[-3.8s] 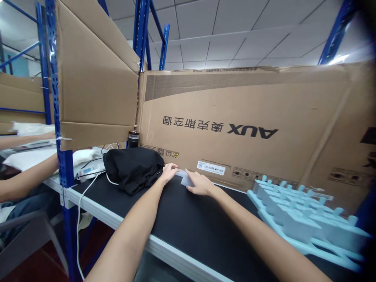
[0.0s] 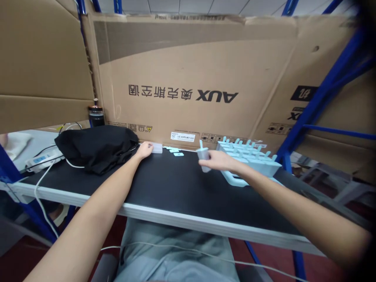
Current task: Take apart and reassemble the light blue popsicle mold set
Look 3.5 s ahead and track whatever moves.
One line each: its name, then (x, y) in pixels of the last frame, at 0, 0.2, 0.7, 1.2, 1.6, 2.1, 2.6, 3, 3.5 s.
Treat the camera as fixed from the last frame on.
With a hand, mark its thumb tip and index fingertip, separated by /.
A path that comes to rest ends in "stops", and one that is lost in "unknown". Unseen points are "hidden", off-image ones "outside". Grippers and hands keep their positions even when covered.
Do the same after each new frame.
translucent popsicle cup: (204, 161) (190, 146) (180, 143) (181, 138) (165, 150) (156, 149) stops
light blue popsicle stick lid: (202, 148) (187, 144) (173, 148) hidden hidden hidden hidden hidden hidden
left hand: (153, 146)/(153, 146) (153, 147)/(153, 146) (155, 148)/(154, 146) (152, 147)/(153, 146) (154, 147)/(154, 145) (158, 156)/(157, 148) (154, 153)/(154, 146) (151, 151)/(152, 146) (152, 150)/(153, 147)
right hand: (201, 161)/(206, 163) (189, 154)/(194, 156) (177, 146)/(184, 144) (175, 146)/(182, 143) (162, 163)/(163, 152) (180, 155)/(179, 151) (181, 157)/(181, 157) stops

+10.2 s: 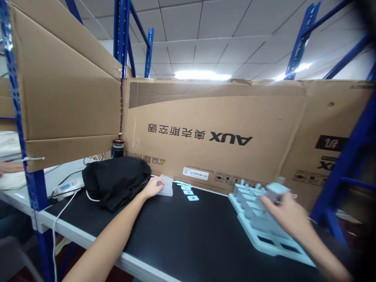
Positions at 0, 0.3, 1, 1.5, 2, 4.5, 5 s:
translucent popsicle cup: (275, 199) (202, 187) (192, 184) (176, 182) (167, 176) hidden hidden
light blue popsicle stick lid: (278, 187) (195, 187) hidden hidden hidden hidden hidden
translucent popsicle cup: hidden hidden hidden hidden (278, 228) (285, 229) (249, 194)
light blue popsicle stick lid: hidden hidden hidden hidden (280, 217) (288, 217) (252, 182)
left hand: (162, 186)/(165, 185) (162, 187)/(164, 186) (162, 187)/(165, 186) (159, 179)/(161, 177) (159, 177)/(160, 176) (160, 179)/(161, 175) (159, 180)/(161, 174)
right hand: (263, 196)/(266, 198) (202, 194)/(204, 184) (186, 184)/(195, 178) (174, 187)/(175, 177) (167, 178)/(168, 172) (273, 227)/(293, 245) (243, 196)/(252, 196)

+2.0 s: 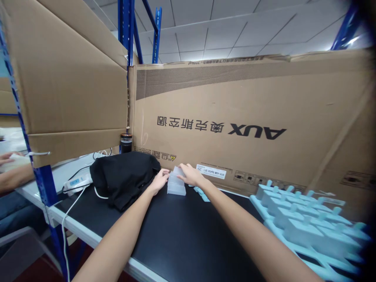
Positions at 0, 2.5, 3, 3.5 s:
translucent popsicle cup: (329, 244) (341, 246) (293, 200) (215, 185)
light blue popsicle stick lid: (332, 230) (346, 232) (296, 185) (206, 185)
right hand: (178, 175)/(179, 168) (316, 240)/(347, 265) (278, 200)/(291, 201) (209, 186)/(217, 181)

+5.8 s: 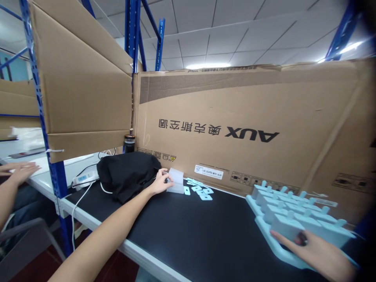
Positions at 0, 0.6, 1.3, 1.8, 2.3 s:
translucent popsicle cup: (286, 230) (287, 229) (225, 189) (211, 182) (184, 181)
light blue popsicle stick lid: (289, 219) (288, 217) (219, 184) hidden hidden
left hand: (173, 185)/(171, 182) (172, 187)/(171, 183) (171, 185)/(171, 182) (171, 185)/(171, 182) (168, 174)/(168, 174)
right hand: (273, 230)/(299, 249) (271, 229)/(294, 246) (228, 197)/(229, 189) (204, 184)/(214, 180) (184, 188)/(184, 178)

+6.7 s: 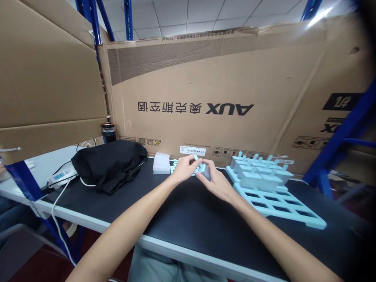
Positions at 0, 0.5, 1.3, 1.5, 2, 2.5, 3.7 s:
translucent popsicle cup: (204, 170) (207, 166) (199, 167) (195, 164) (202, 163) (200, 163) (209, 167)
light blue popsicle stick lid: (199, 164) (189, 169) hidden hidden hidden hidden hidden
left hand: (203, 159)/(198, 166) (185, 171)/(189, 170) (191, 180)/(188, 174) (191, 180)/(188, 174) (195, 181)/(193, 173) stops
right hand: (199, 174)/(201, 162) (200, 170)/(207, 165) (202, 175)/(199, 167) (197, 170)/(195, 163) (205, 168)/(198, 164) (203, 169)/(197, 163) (246, 161)/(250, 156)

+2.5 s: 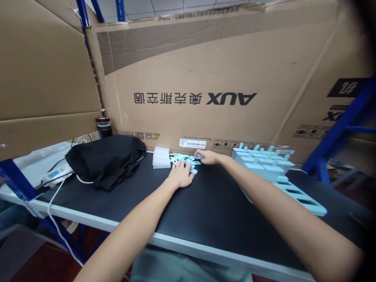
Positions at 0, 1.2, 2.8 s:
translucent popsicle cup: (200, 156) (211, 159) (211, 159)
right hand: (204, 162)/(197, 156) (249, 152)/(253, 146) unknown

